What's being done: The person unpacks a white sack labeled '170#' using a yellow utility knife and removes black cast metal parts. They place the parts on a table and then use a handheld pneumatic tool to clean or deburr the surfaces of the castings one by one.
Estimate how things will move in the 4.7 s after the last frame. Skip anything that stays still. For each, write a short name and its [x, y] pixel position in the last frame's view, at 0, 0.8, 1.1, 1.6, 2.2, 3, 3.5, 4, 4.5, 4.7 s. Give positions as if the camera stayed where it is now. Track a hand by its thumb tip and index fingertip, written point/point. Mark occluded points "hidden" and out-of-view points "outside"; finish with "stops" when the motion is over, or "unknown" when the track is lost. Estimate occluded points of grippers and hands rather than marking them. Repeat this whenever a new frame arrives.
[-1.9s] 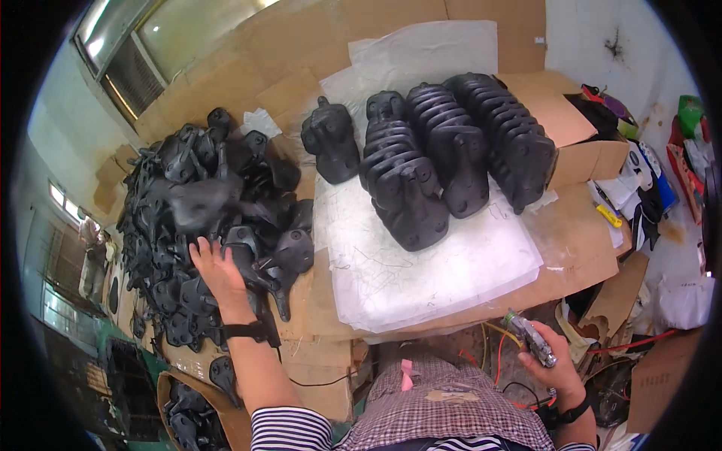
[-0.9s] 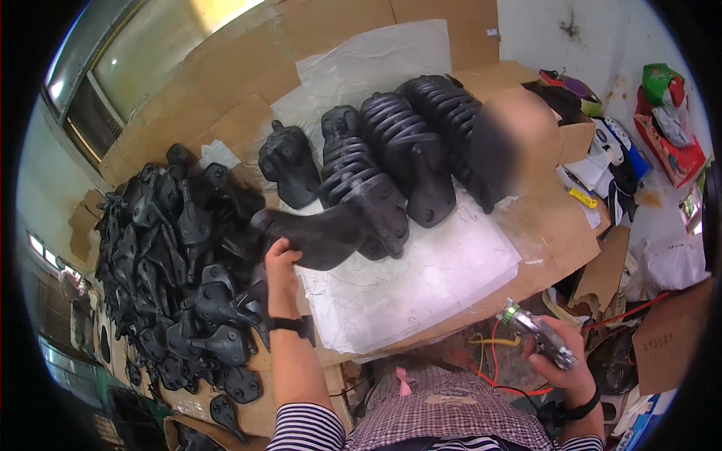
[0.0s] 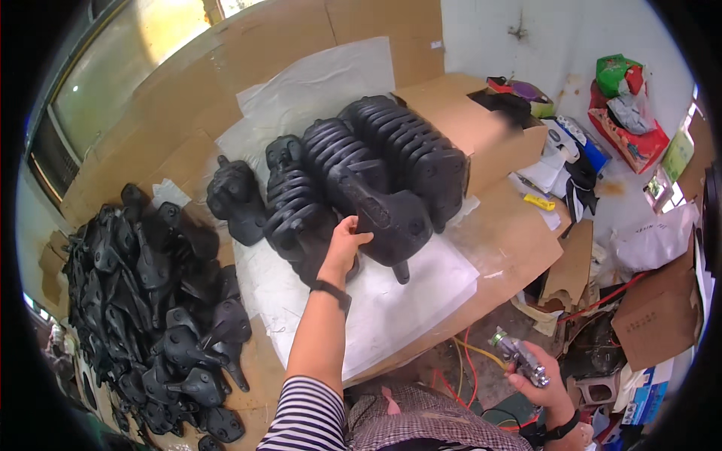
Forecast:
metal pneumatic spray gun: [522, 359] [515, 352] [502, 360] [458, 359] [444, 371] [433, 348] [412, 349] [409, 355] [411, 335] [410, 337]
bunch of black saddle-shaped parts: [389, 221] [260, 295] [325, 281] [350, 306] hidden hidden hidden hidden hidden hidden
bunch of black saddle-shaped parts: hidden hidden hidden [292, 249] [292, 249] [301, 251] [270, 254] [287, 248] [247, 266] [298, 265]
left hand: [373, 235]/[370, 222] [254, 319]/[245, 296] [309, 286]/[306, 273] [341, 306]/[330, 294] [216, 251]/[211, 243] [288, 262]/[287, 250] [272, 274]/[270, 253] [285, 255]/[285, 240] [240, 278]/[235, 251] [287, 272]/[286, 249]
right hand: [511, 379]/[518, 346] [499, 379]/[501, 335] [495, 383]/[494, 350] [452, 385]/[447, 348] [430, 395]/[435, 353] [421, 370]/[426, 333] [400, 372]/[407, 336] [398, 376]/[404, 342] [399, 358]/[410, 322] [400, 358]/[408, 325]

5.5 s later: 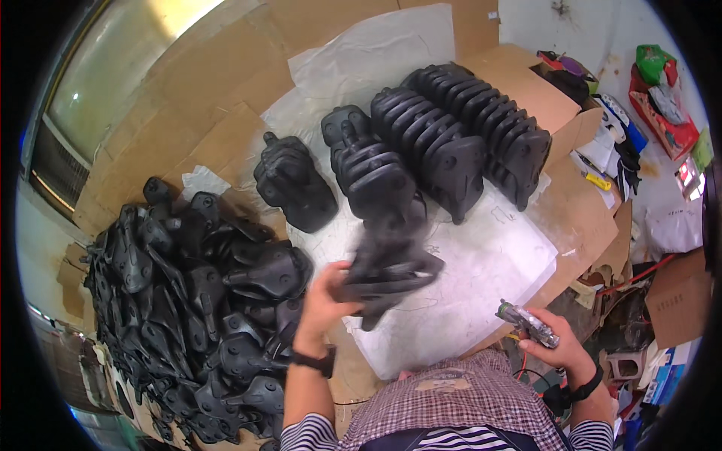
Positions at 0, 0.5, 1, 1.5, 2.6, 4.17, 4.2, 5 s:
metal pneumatic spray gun: [529, 325] [534, 311] [574, 242] [541, 232] [457, 244] [402, 223] [405, 218] [402, 177]
bunch of black saddle-shaped parts: [386, 276] [309, 274] [363, 228] [386, 205] hidden hidden hidden hidden
bunch of black saddle-shaped parts: [306, 200] [306, 200] [306, 200] [306, 200] [306, 200] [291, 209] [280, 212] [242, 211]
left hand: [359, 305]/[351, 266] [285, 310]/[270, 271] [341, 237]/[348, 212] [354, 230]/[347, 212] [227, 275]/[216, 278] [281, 242]/[272, 235] [272, 243]/[262, 235] [236, 226]/[227, 220]
right hand: [522, 346]/[524, 313] [527, 332]/[528, 298] [571, 269]/[567, 227] [542, 255]/[533, 223] [452, 282]/[443, 231] [406, 243]/[396, 215] [404, 240]/[395, 211] [404, 210]/[400, 165]

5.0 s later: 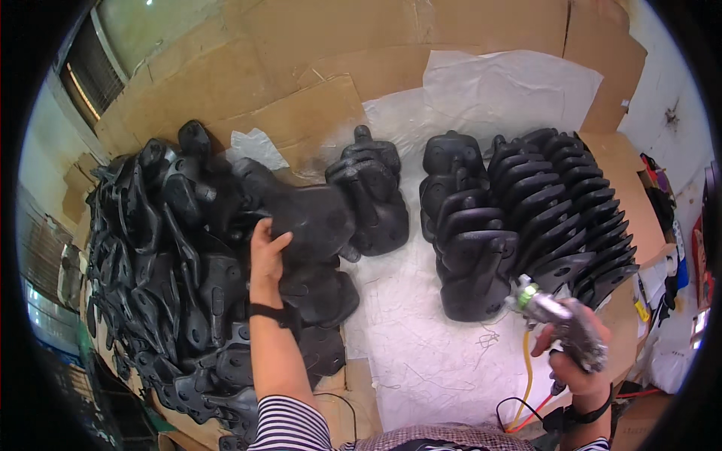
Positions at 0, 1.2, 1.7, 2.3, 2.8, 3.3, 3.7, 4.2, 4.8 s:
metal pneumatic spray gun: [561, 320] [537, 330] [527, 324] [515, 332] [517, 334] [546, 291] [497, 327] [518, 304] [512, 314]
bunch of black saddle-shaped parts: [307, 220] [329, 266] [350, 219] [146, 147] hidden hidden hidden hidden hidden
bunch of black saddle-shaped parts: hidden hidden hidden [364, 208] [369, 206] [282, 202] [361, 174] [300, 191] [367, 202]
left hand: [292, 234]/[281, 220] [315, 289]/[299, 271] [328, 221]/[332, 198] [143, 190]/[117, 184] [351, 223]/[343, 208] [264, 230]/[264, 215] [348, 192]/[341, 181] [291, 223]/[284, 205] [351, 233]/[342, 218]
right hand: [548, 361]/[562, 301] [520, 361]/[531, 311] [514, 350]/[518, 313] [502, 357]/[507, 318] [507, 360]/[508, 323] [534, 333]/[546, 276] [489, 350]/[492, 316] [507, 335]/[513, 292] [501, 340]/[507, 301]

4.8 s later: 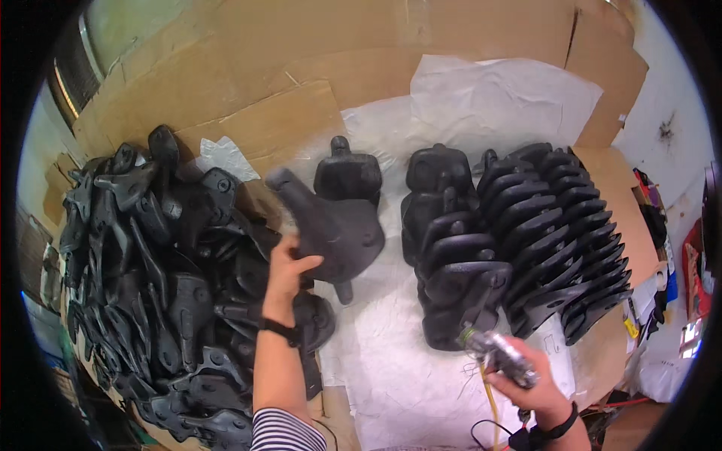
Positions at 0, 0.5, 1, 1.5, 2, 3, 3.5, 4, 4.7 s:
metal pneumatic spray gun: [500, 355] [486, 358] [468, 362] [536, 324] [522, 315] outside outside outside [601, 449]
bunch of black saddle-shaped parts: [337, 232] [326, 207] [367, 217] hidden hidden hidden hidden hidden hidden
bunch of black saddle-shaped parts: [463, 313] [463, 313] [463, 313] [463, 313] [463, 313] [466, 316] [435, 320] [502, 318] [591, 336]
left hand: [322, 260]/[312, 243] [298, 223]/[300, 205] [347, 233]/[337, 218] [190, 211]/[193, 209] [324, 220]/[325, 217] [426, 315]/[421, 299] [347, 301]/[354, 284] [441, 302]/[434, 278] [541, 319]/[541, 302]
right hand: [487, 382]/[495, 342] [472, 384]/[475, 347] [456, 387]/[459, 348] [511, 373]/[534, 311] [508, 353]/[524, 303] outside outside/[583, 446] unknown

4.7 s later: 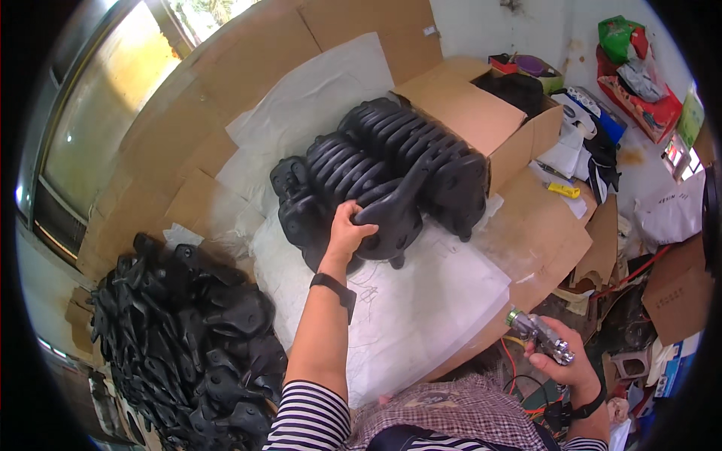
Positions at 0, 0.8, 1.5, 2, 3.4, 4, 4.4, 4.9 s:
metal pneumatic spray gun: [541, 336] [552, 285] [504, 297] [466, 318] [536, 283] [530, 278] [531, 286] [517, 281]
bunch of black saddle-shaped parts: [390, 216] [407, 235] [112, 266] hidden hidden hidden hidden hidden
bunch of black saddle-shaped parts: hidden [333, 251] [333, 251] [333, 251] [372, 206] [346, 243] [389, 228] [369, 248]
left hand: [374, 228]/[363, 215] [382, 245]/[379, 233] [115, 264]/[94, 261] [259, 325]/[261, 321] [358, 218]/[350, 212] [329, 264]/[323, 247] [377, 236]/[362, 224] [358, 272]/[346, 252]
right hand: [531, 360]/[535, 322] [550, 305]/[544, 274] [508, 319]/[496, 288] [464, 345]/[460, 306] [530, 314]/[528, 271] [527, 300]/[524, 264] [525, 307]/[525, 276] [514, 303]/[514, 273]

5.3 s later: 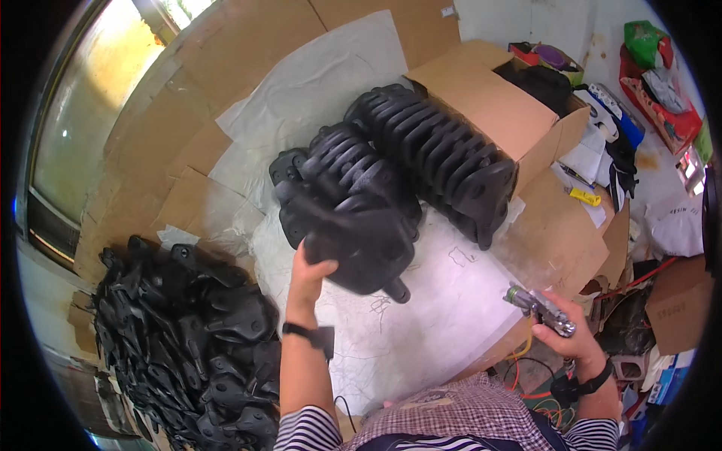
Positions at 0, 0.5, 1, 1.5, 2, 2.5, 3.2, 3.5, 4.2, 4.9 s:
metal pneumatic spray gun: [540, 310] [484, 325] [459, 317] [474, 312] [451, 289] [514, 308] [509, 306] [506, 312] [541, 319] [548, 292]
bunch of black saddle-shaped parts: [359, 246] [309, 274] [78, 299] hidden hidden hidden hidden hidden hidden hidden
bunch of black saddle-shaped parts: [312, 235] [312, 235] [312, 235] [312, 235] [261, 253] [319, 241] [322, 247] [316, 258] [386, 208] [309, 257]
left hand: [335, 266]/[326, 231] [283, 319]/[258, 295] [139, 329]/[136, 318] [292, 256]/[283, 247] [257, 271]/[252, 263] [306, 251]/[300, 243] [321, 269]/[313, 260] [312, 289]/[300, 271] [375, 231]/[363, 217] [298, 286]/[283, 262]
right hand: [535, 332]/[536, 298] [481, 345]/[479, 313] [456, 349]/[446, 300] [467, 344]/[466, 293] [439, 323]/[441, 271] [507, 333]/[513, 292] [504, 329]/[504, 298] [502, 336]/[498, 304] [537, 341]/[533, 310] [540, 322]/[539, 276]

